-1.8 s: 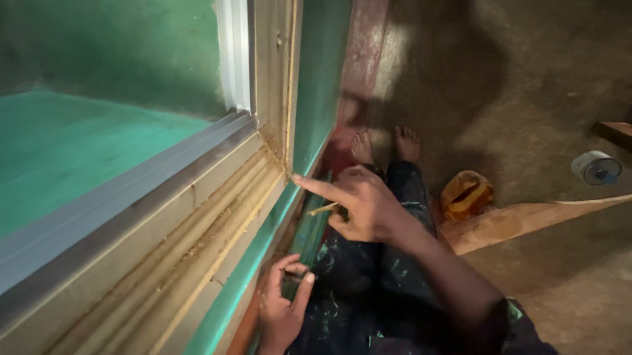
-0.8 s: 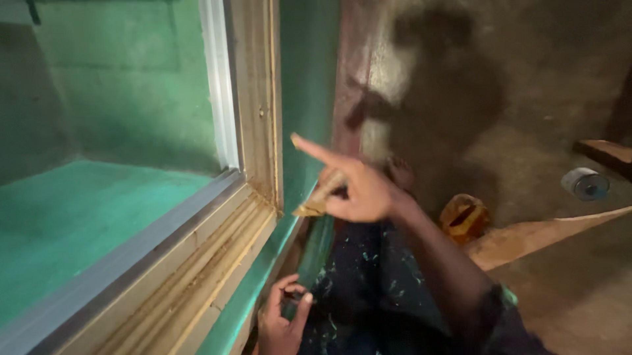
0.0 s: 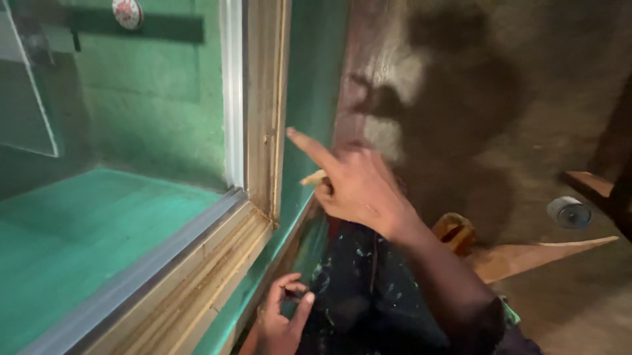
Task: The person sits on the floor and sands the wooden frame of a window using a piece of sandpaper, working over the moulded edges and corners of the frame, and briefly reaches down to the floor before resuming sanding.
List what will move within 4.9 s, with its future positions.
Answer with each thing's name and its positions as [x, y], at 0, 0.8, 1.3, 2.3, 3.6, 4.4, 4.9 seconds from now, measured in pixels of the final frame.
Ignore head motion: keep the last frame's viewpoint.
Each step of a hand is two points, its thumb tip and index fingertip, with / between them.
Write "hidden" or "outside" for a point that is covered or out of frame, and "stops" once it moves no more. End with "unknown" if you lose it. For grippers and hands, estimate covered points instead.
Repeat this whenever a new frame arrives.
flat square scraper card with yellow putty: [315, 178] [304, 214] [306, 207] [289, 228] [281, 267] [269, 258] [305, 122]
small dark metal nail: [294, 296] [296, 283] hidden hidden hidden hidden hidden
left hand: [310, 295]/[298, 275] [311, 283]/[300, 264] [322, 262]/[315, 246] [286, 248]/[296, 246] [271, 286]/[282, 278] [259, 282]/[271, 276] [287, 161]/[292, 156]
right hand: [328, 189]/[289, 135] [309, 210]/[270, 152] [313, 210]/[281, 158] [332, 191]/[319, 173] [295, 178]/[266, 155] [350, 153]/[328, 152] outside

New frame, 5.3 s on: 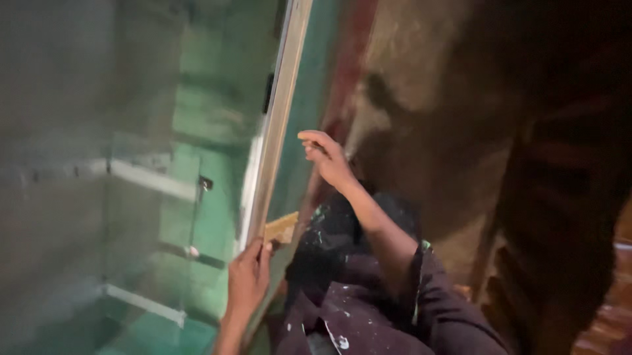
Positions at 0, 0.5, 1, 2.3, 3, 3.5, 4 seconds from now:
flat square scraper card with yellow putty: [280, 231] [273, 230] [267, 227] [271, 236] [274, 226] [276, 193] [272, 199]
left hand: [266, 246]/[265, 245] [262, 242]/[259, 240] [256, 239]/[257, 242] [260, 250]/[258, 248] [262, 240]/[261, 238] [264, 197]/[265, 193] [260, 205]/[259, 200]
right hand: [300, 143]/[289, 125] [284, 140]/[280, 113] [283, 151]/[286, 107] [279, 127]/[279, 121] [287, 150]/[276, 126] [311, 164]/[290, 149] [311, 200]/[291, 183]

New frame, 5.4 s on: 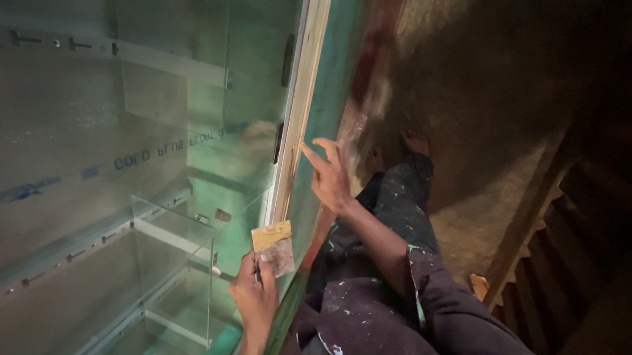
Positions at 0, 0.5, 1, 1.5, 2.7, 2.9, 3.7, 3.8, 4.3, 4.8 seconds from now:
flat square scraper card with yellow putty: [274, 248] [275, 251] [273, 245] [276, 246] [306, 186] [304, 186] [289, 209] [289, 208] [291, 208] [295, 210]
small dark metal nail: [257, 269] [259, 271] [256, 264] [258, 270] [284, 202] [284, 198] [270, 227] [271, 228] stops
left hand: [264, 258]/[261, 249] [265, 261]/[261, 252] [263, 252]/[258, 246] [266, 257]/[262, 248] [291, 187]/[289, 176] [293, 190]/[289, 174] [278, 218]/[273, 207] [278, 218]/[273, 208] [279, 217]/[275, 206] [283, 218]/[279, 206]
right hand: [318, 167]/[300, 142] [315, 169]/[299, 147] [328, 127]/[314, 98] [319, 71]/[309, 37] [344, 167]/[315, 147] [353, 183]/[329, 172] [316, 80]/[306, 40] [319, 88]/[304, 50] [324, 76]/[310, 39] [332, 87]/[305, 68]

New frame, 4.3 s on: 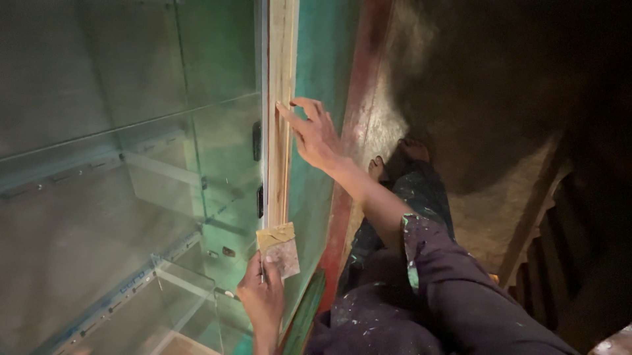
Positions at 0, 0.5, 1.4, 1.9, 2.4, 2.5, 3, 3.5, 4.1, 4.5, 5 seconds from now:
flat square scraper card with yellow putty: [278, 250] [282, 252] [283, 254] [283, 254] [285, 239] [285, 233] [296, 240] [300, 176] [286, 148] [320, 153] [326, 154]
left hand: [268, 261]/[265, 250] [272, 260]/[268, 249] [272, 263]/[268, 252] [273, 263]/[270, 253] [271, 247]/[270, 237] [268, 243]/[276, 233] [277, 242]/[283, 219] [276, 173]/[277, 154] [270, 153]/[263, 139] [304, 154]/[304, 149] [314, 153]/[315, 149]
right hand: [299, 131]/[281, 106] [307, 141]/[280, 132] [303, 131]/[278, 108] [309, 133]/[285, 112] [327, 168]/[305, 152] [326, 191]/[307, 180] [328, 248]/[302, 238] [320, 178]/[291, 154] [348, 43]/[329, 27] [311, 32]/[294, 16] [298, 45]/[283, 24]

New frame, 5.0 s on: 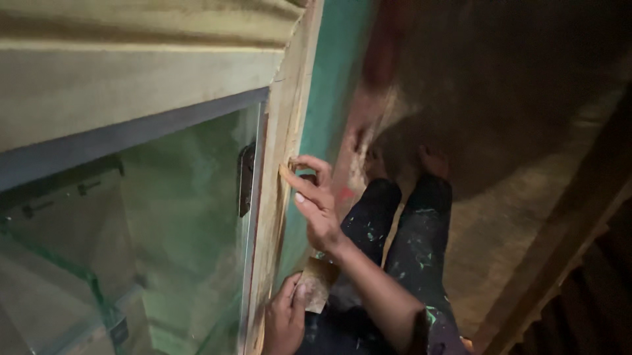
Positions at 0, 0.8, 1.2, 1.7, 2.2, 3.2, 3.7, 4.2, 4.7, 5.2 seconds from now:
flat square scraper card with yellow putty: [316, 284] [317, 286] [318, 286] [317, 284] [324, 264] [338, 189] [382, 89] [338, 105] [315, 111] [294, 111]
left hand: [303, 285]/[305, 273] [303, 284]/[305, 271] [303, 284]/[306, 271] [302, 282]/[304, 269] [307, 268]/[311, 257] [323, 207]/[327, 194] [330, 207]/[319, 184] [326, 217]/[322, 201] [330, 234]/[327, 219] [329, 243]/[325, 228]
right hand: [297, 197]/[281, 171] [295, 202]/[277, 175] [303, 205]/[283, 179] [313, 201]/[290, 179] [347, 182]/[342, 154] [380, 198]/[361, 157] [385, 115]/[390, 83] [332, 103]/[328, 80] [311, 113]/[310, 93] [285, 107]/[286, 90]

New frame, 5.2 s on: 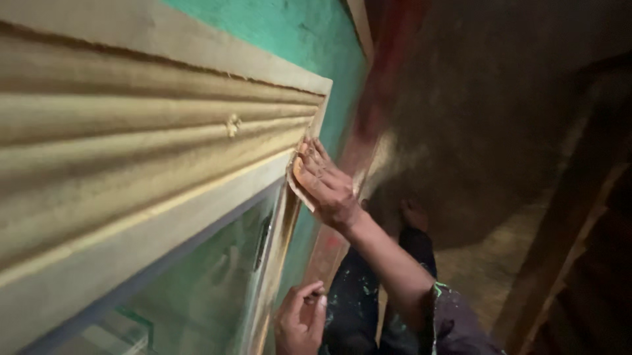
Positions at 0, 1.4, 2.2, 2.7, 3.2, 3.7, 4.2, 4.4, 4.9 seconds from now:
flat square scraper card with yellow putty: [297, 179] [313, 160] [317, 175] [350, 153] [363, 159] [314, 144] [331, 149] [324, 157] [372, 214]
left hand: [321, 296]/[317, 282] [316, 308]/[313, 292] [314, 307]/[310, 291] [315, 308]/[309, 292] [318, 305]/[314, 289] [309, 309]/[304, 293] [326, 308]/[324, 290] [332, 309]/[331, 292] [349, 281]/[341, 262]
right hand: [290, 176]/[292, 163] [316, 164]/[300, 145] [321, 174]/[307, 155] [341, 149]/[326, 136] [350, 167]/[337, 146] [312, 158]/[312, 150] [337, 165]/[327, 151] [333, 159]/[320, 141] [389, 214]/[364, 186]

